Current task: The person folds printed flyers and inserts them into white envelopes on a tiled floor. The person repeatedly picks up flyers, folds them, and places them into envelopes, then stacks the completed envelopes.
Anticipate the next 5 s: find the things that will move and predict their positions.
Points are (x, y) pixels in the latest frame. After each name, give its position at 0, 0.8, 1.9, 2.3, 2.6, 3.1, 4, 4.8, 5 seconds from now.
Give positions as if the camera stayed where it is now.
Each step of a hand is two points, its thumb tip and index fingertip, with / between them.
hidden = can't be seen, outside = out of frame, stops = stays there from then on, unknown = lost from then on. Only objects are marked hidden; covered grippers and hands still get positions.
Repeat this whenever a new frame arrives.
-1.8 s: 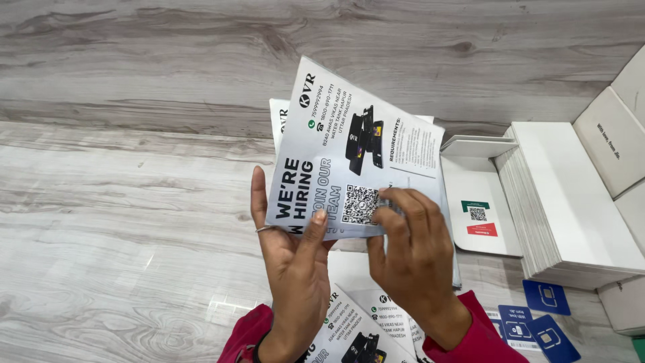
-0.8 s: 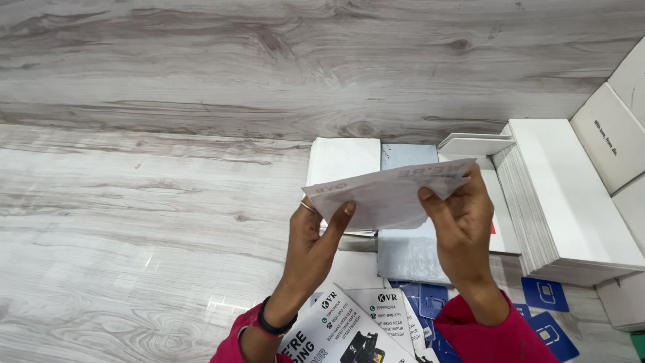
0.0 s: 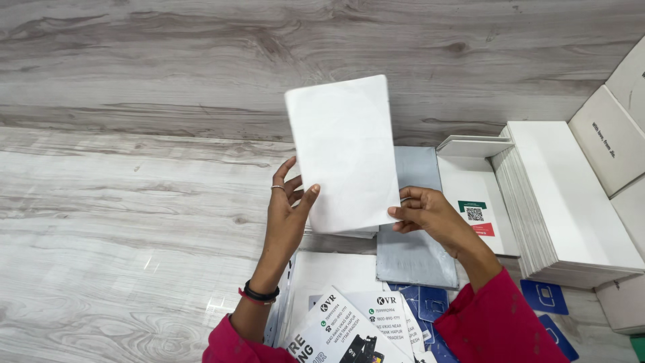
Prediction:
bunch of hiring flyers: (343, 153) (344, 186) (336, 164) stops
bunch of hiring flyers: (349, 341) (349, 341) (365, 285) (375, 253) (354, 237) (362, 224) (378, 213) (332, 196) (333, 196)
left hand: (316, 188)/(294, 163) (348, 242)/(313, 193) (298, 199)/(343, 190) (343, 221)/(345, 220) (323, 213)/(331, 209) (323, 207)/(331, 202) (345, 207)/(345, 202) (316, 188)/(301, 174) (309, 191)/(282, 173)
right hand: (390, 210)/(390, 208) (366, 228)/(378, 201) (394, 217)/(398, 225) (406, 204)/(406, 185) (437, 186)/(421, 195) (441, 188)/(435, 195) (421, 191)/(422, 179) (351, 231)/(376, 216) (316, 276)/(334, 247)

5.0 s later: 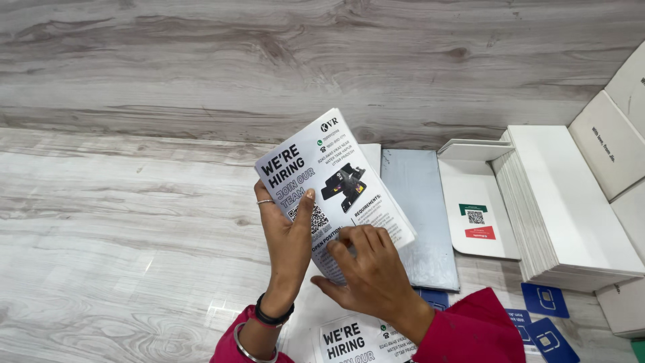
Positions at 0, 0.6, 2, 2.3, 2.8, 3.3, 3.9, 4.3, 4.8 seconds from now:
bunch of hiring flyers: (335, 197) (364, 179) (341, 186) (342, 157) stops
creased hiring flyer: (368, 345) (368, 345) (368, 345) (368, 345) (370, 346) (395, 304) (359, 240) (310, 190) (327, 187)
creased white sheet: hidden hidden hidden hidden hidden (342, 348) (342, 348) (342, 348) (350, 331)
left hand: (310, 191)/(283, 173) (327, 196)/(290, 169) (332, 230)/(320, 191) (336, 238)/(324, 202) (338, 238)/(320, 195) (351, 253)/(383, 207) (340, 222)/(344, 233) (291, 185)/(304, 188) (306, 191)/(317, 192)
right hand: (317, 277)/(335, 247) (384, 199)/(391, 197) (352, 238)/(358, 215) (363, 277)/(359, 248) (366, 328)/(358, 309) (397, 254)/(400, 249) (395, 205)/(422, 181) (370, 344)/(348, 299) (364, 298)/(361, 285)

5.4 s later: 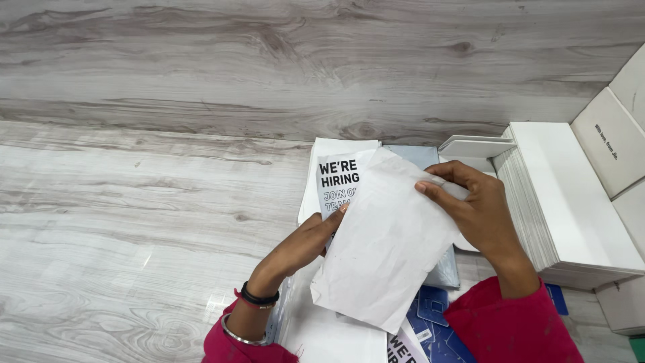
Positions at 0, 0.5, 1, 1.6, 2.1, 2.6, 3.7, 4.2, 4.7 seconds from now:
creased hiring flyer: (341, 192) (345, 195) (371, 165) hidden hidden hidden hidden hidden hidden
creased white sheet: (385, 242) (392, 264) (376, 201) (391, 211) (323, 161) (347, 179) stops
pair of white-backed flyers: hidden hidden (338, 307) (338, 307) (338, 307) (338, 307) (344, 313) (378, 304) (408, 251)
left hand: (345, 207)/(354, 237) (374, 241)/(370, 251) (339, 193)/(333, 182) (360, 206)/(351, 185) (305, 183)/(259, 154) (319, 210)/(309, 190) (366, 336)/(366, 301) (355, 239)/(358, 236) (344, 247)/(341, 246)
right hand: (420, 187)/(424, 179) (411, 191)/(420, 168) (398, 193)/(408, 176) (428, 189)/(426, 186) (377, 206)/(381, 210) (365, 220)/(380, 214) (379, 278)/(385, 261) (375, 265)/(375, 255) (440, 199)/(432, 207)

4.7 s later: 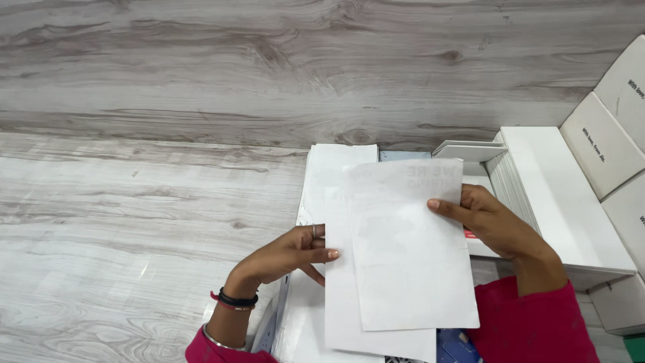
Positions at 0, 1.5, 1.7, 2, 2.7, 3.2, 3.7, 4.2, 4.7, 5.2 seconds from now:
pair of white-backed flyers: (401, 254) (373, 191) (359, 187) (357, 162) (330, 190) (331, 182) stops
bunch of white-backed flyers: hidden (334, 313) (334, 313) (334, 313) (334, 313) (334, 313) (334, 313) (334, 313) (338, 314) (373, 247)
left hand: (339, 252)/(336, 251) (334, 208)/(339, 193) (334, 214)/(324, 188) (311, 198)/(292, 174) (344, 249)/(303, 192) (339, 240)/(315, 193) (343, 243)/(323, 198) (362, 299)/(351, 256) (344, 266)/(339, 263) (343, 248)/(323, 220)
right hand: (432, 203)/(425, 210) (398, 189)/(399, 169) (375, 208)/(391, 178) (385, 208)/(385, 207) (358, 204)/(381, 181) (341, 205)/(368, 170) (344, 248)/(351, 200) (362, 240)/(369, 198) (373, 243)/(357, 259) (393, 237)/(390, 240)

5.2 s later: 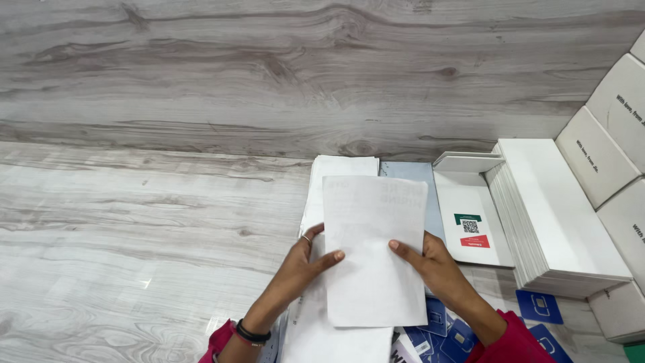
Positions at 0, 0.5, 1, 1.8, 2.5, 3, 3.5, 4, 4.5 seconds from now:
bunch of white-backed flyers: (375, 252) (434, 210) (358, 285) (386, 275) (356, 294) (385, 247) (369, 249) (367, 241) (363, 176)
left hand: (346, 254)/(326, 226) (324, 239)/(329, 237) (314, 233)/(323, 224) (319, 271)/(316, 270) (313, 228)/(307, 223) (341, 250)/(346, 244) (339, 246)/(300, 202) (342, 243)/(329, 218) (332, 240)/(290, 188)
right hand: (394, 243)/(391, 247) (446, 209)/(437, 211) (371, 263)/(382, 245) (392, 253)/(397, 238) (372, 270)/(374, 258) (429, 243)/(422, 229) (413, 250)/(415, 221) (395, 251)/(399, 239) (387, 204)/(388, 204)

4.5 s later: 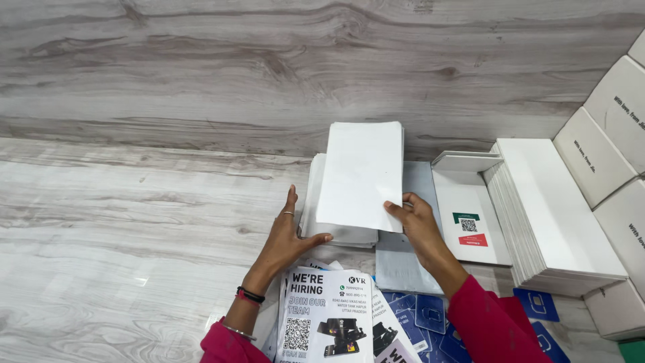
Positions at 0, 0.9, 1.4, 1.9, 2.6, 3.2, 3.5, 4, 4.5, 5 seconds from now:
bunch of white-backed flyers: (363, 176) (335, 195) stops
bunch of hiring flyers: (328, 325) (328, 325) (328, 325) (328, 325) (328, 325) (328, 325) (334, 323) (348, 293) (412, 227) (382, 264)
left hand: (332, 240)/(290, 188) (343, 252)/(303, 201) (342, 258)/(321, 205) (342, 259)/(310, 197) (342, 256)/(324, 204) (339, 237)/(313, 192) (325, 217)/(309, 192) (309, 208)/(319, 202) (339, 237)/(350, 245) (365, 245)/(364, 244)
right hand: (387, 204)/(387, 204) (386, 189)/(393, 179) (382, 157)/(391, 154) (402, 161)/(399, 156) (400, 169)/(392, 160) (355, 225)/(356, 213) (356, 303)/(361, 272) (391, 244)/(386, 244) (469, 191)/(460, 189) (408, 218)/(428, 189)

